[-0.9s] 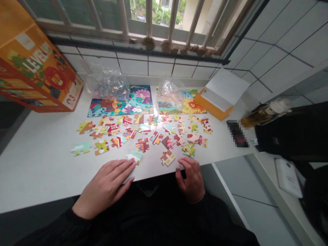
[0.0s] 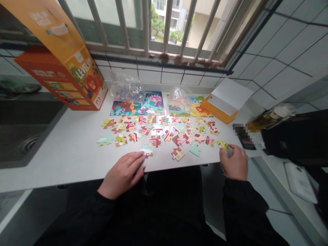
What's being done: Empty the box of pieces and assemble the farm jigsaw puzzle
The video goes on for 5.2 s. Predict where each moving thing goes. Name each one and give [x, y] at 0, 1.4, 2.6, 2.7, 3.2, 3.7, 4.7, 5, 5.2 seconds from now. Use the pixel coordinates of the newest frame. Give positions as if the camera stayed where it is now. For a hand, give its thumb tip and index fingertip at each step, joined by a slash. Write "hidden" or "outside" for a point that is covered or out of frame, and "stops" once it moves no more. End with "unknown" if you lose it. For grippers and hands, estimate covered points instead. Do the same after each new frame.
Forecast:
plain mint puzzle piece: [195, 150] [198, 148] [162, 168] [155, 168] [140, 152] [140, 156] [142, 152] [145, 154] [145, 154]
left hand: [142, 167]/[147, 158] [140, 165]/[142, 163] [158, 175]/[157, 170] [151, 166]/[150, 165] [137, 147]/[140, 147] [138, 160]/[138, 154] [138, 159]/[139, 152] [142, 160]/[143, 154] [142, 160]/[143, 154]
right hand: [222, 148]/[226, 146] [198, 153]/[202, 145] [164, 162]/[164, 158] [156, 163]/[159, 161] [149, 159]/[148, 154] [150, 157]/[151, 157] [151, 156]/[151, 153] [151, 157]/[151, 155] [150, 158]/[147, 154]

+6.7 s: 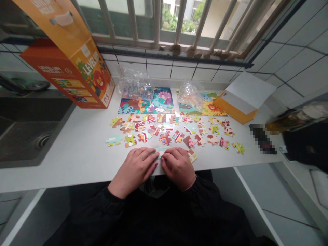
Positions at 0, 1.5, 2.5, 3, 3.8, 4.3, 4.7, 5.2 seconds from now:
brown and yellow window puzzle piece: [192, 156] [210, 152] stops
left hand: [155, 164]/[160, 156] [162, 167]/[165, 156] [135, 174]/[121, 189] [150, 181]/[136, 194] [149, 181]/[136, 183] [152, 184]/[139, 191] [154, 185]/[141, 191] [152, 180]/[139, 192]
right hand: [163, 159]/[162, 160] [212, 156]/[210, 153] [219, 139]/[220, 139] stops

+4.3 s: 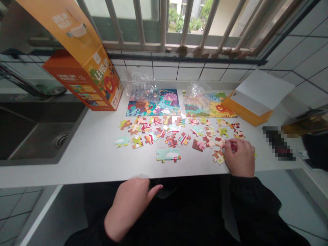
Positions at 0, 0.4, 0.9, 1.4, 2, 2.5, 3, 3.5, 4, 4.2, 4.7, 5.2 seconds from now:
mint puzzle piece with cloud and red detail: [174, 155] [174, 155] [174, 155] [174, 155] [174, 155] [174, 155] [174, 155] [174, 155] [174, 155] [175, 155] [184, 156] [184, 156]
plain mint puzzle piece: [162, 155] [162, 155] [162, 155] [162, 155] [162, 155] [162, 155] [162, 155] [162, 155] [162, 155] [163, 155] [173, 155] [172, 155]
mint puzzle piece with cloud and green edge: [121, 142] [121, 142] [121, 142] [121, 142] [121, 142] [124, 141] [142, 152] [152, 155] [154, 156] [155, 156] [158, 155] [161, 154]
left hand: [159, 186]/[145, 191] [160, 186]/[148, 191] [158, 181]/[145, 192] [159, 183]/[145, 193] [159, 183]/[147, 192] [121, 148]/[121, 137] [138, 158]/[141, 149] [148, 162]/[154, 158] [155, 166]/[160, 158] [156, 164]/[160, 158] [167, 166]/[169, 157] [137, 167]/[128, 177]

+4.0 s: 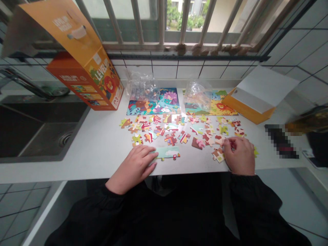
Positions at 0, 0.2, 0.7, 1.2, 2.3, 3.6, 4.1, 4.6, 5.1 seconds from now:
mint puzzle piece with cloud and red detail: [173, 152] [173, 153] [182, 154] stops
plain mint puzzle piece: [162, 152] [162, 153] [172, 153] stops
mint puzzle piece with cloud and green edge: [153, 154] [155, 154] [158, 153] [160, 152] stops
mint puzzle piece with red corner: [197, 128] [197, 128] [197, 128] [197, 128] [197, 128] [200, 129] [162, 142] [151, 151] hidden
left hand: [154, 163]/[159, 156] [155, 162]/[158, 156] [166, 164]/[168, 155] [136, 165]/[128, 174] [157, 180]/[144, 188] [195, 134]/[201, 127] [163, 146]/[167, 141] [148, 157]/[154, 151] [151, 163]/[157, 154]

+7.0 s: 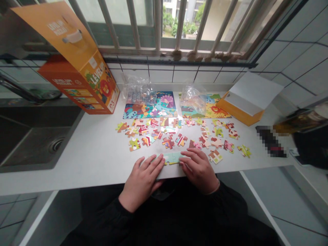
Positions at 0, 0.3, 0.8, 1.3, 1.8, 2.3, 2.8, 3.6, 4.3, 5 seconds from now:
red and green puzzle piece with white letters: [154, 124] [154, 124] [154, 124] [154, 124] [154, 124] [155, 124] [150, 135] [139, 161] [127, 161] [103, 150]
left hand: [160, 178]/[166, 161] [161, 179]/[166, 160] [162, 180]/[165, 160] [161, 175]/[163, 157] [151, 127]/[145, 126] [156, 128]/[151, 119] [151, 138]/[155, 139] [143, 162]/[141, 154] [126, 166]/[129, 155] [144, 147]/[148, 140]
right hand: [183, 163]/[178, 161] [187, 149]/[183, 146] stops

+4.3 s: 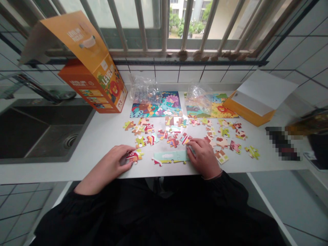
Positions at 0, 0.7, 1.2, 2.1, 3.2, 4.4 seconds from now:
red and green puzzle piece with white letters: [134, 156] [112, 145] stops
red striped puzzle piece: [152, 140] [152, 139] [147, 148] [150, 159] [152, 157] hidden
left hand: [132, 161]/[135, 152] [150, 144]/[153, 137] [149, 152]/[147, 147] [143, 169]/[152, 161] [153, 172]/[158, 162] [155, 161]/[150, 148]
right hand: [189, 148]/[186, 145] [189, 148]/[187, 145] [189, 148]/[186, 145] [189, 148]/[187, 145] [190, 148]/[187, 145] [163, 146]/[160, 143]

